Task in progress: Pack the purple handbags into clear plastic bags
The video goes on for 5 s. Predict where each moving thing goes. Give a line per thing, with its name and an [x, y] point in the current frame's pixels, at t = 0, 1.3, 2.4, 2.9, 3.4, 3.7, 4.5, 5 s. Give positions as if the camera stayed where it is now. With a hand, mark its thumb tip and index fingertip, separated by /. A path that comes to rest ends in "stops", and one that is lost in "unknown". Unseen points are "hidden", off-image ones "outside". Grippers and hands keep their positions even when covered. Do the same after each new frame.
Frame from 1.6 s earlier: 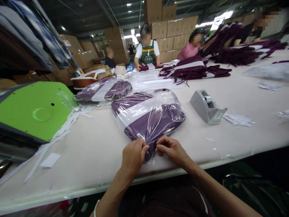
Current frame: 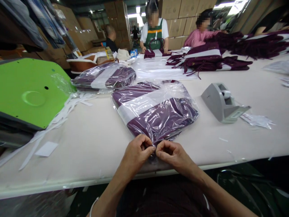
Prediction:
purple handbags with a white stripe in a clear plastic bag: [154, 110] [155, 110] [155, 110] [153, 113] [145, 115] [145, 117] [138, 127] [143, 122]
left hand: [154, 147]/[152, 147] [150, 143]/[151, 147] [155, 153]/[155, 148] [152, 150]/[156, 145] [107, 149]/[113, 143] [106, 150]/[110, 145] unknown
right hand: [157, 152]/[159, 155] [158, 146]/[153, 142] [164, 150]/[161, 152] [185, 132]/[183, 132] [197, 126]/[194, 126] [189, 126]/[187, 124] [171, 135]/[172, 139] [167, 140]/[164, 134]

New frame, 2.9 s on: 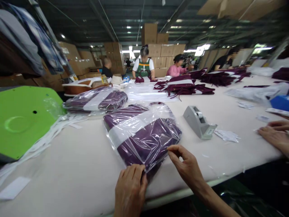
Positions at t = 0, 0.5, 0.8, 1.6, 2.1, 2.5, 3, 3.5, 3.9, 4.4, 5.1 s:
purple handbags with a white stripe in a clear plastic bag: [142, 134] [136, 136] [135, 138] [128, 148] [133, 143] [134, 144] [125, 151] [129, 147] [141, 145] [136, 146] [135, 144]
left hand: [142, 173]/[146, 167] [94, 178]/[101, 169] [93, 178]/[98, 172] unknown
right hand: [170, 151]/[169, 151] [179, 144]/[178, 144] [174, 144]/[172, 143] [159, 154]/[161, 159] [156, 160]/[153, 154] [157, 159]/[155, 153] [158, 147]/[153, 138] [162, 143]/[151, 141] [161, 144]/[158, 147] [159, 149]/[155, 146] [158, 147]/[156, 145]

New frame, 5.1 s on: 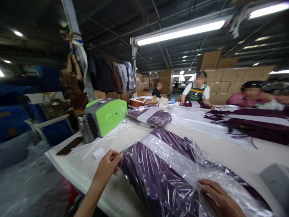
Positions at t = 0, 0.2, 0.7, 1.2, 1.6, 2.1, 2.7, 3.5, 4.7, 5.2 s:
purple handbags with a white stripe in a clear plastic bag: [174, 172] [171, 167] [174, 170] [174, 170] [174, 169] [173, 168] [172, 173] [178, 171] [170, 166] [165, 163]
left hand: [123, 153]/[118, 157] [126, 151]/[120, 156] [128, 149]/[119, 156] [127, 151]/[119, 157] [129, 150]/[120, 158] [123, 159]/[118, 159] [204, 206]/[211, 215] [210, 205]/[210, 208] [208, 193]/[210, 197] unknown
right hand: [201, 194]/[197, 190] [203, 191]/[201, 194] [205, 192]/[203, 196] [204, 192]/[202, 195] [205, 192]/[202, 195] [206, 192]/[203, 195] [218, 192]/[213, 191] [215, 193]/[211, 187] [207, 202]/[207, 209] unknown

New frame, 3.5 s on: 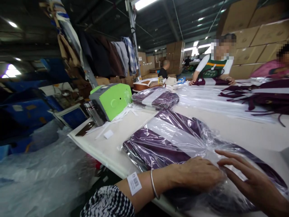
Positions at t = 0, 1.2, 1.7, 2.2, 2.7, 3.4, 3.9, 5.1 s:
purple handbags with a white stripe in a clear plastic bag: [185, 149] [176, 145] [171, 142] [166, 139] [155, 134] [149, 131] [149, 131] [154, 136]
left hand: [217, 180]/[217, 182] [216, 170]/[218, 174] unknown
right hand: [224, 171]/[221, 165] [215, 177]/[214, 183] unknown

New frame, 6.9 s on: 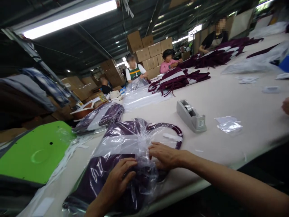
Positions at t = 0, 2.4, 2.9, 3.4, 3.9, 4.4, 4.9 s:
purple handbags with a white stripe in a clear plastic bag: [124, 158] [127, 154] [128, 156] [128, 152] [134, 157] [126, 156] [118, 157]
right hand: [156, 165]/[148, 163] [174, 130]/[176, 132] [166, 128]/[169, 127] [175, 125]/[176, 122] [173, 122]/[176, 122] [173, 136]/[172, 125] [134, 159]/[133, 156]

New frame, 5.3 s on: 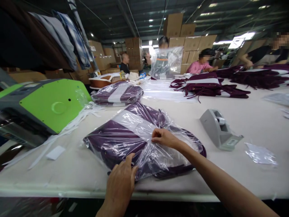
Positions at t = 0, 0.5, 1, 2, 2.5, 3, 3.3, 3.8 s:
purple handbags with a white stripe in a clear plastic bag: [140, 139] [139, 139] [144, 137] [149, 135] [148, 136] [149, 136] [146, 136] [146, 135]
left hand: [135, 164]/[135, 155] [159, 164]/[161, 147] [173, 145]/[176, 141] [193, 154]/[193, 154] [193, 152]/[195, 154] [189, 148]/[188, 151] [189, 149]/[186, 149] [188, 150]/[186, 152]
right hand: [153, 141]/[154, 140] [183, 127]/[181, 126] [218, 148]/[215, 147] [203, 150]/[201, 151] [203, 163]/[193, 147] [196, 157]/[194, 154] [197, 156]/[197, 153] [203, 154]/[201, 153]

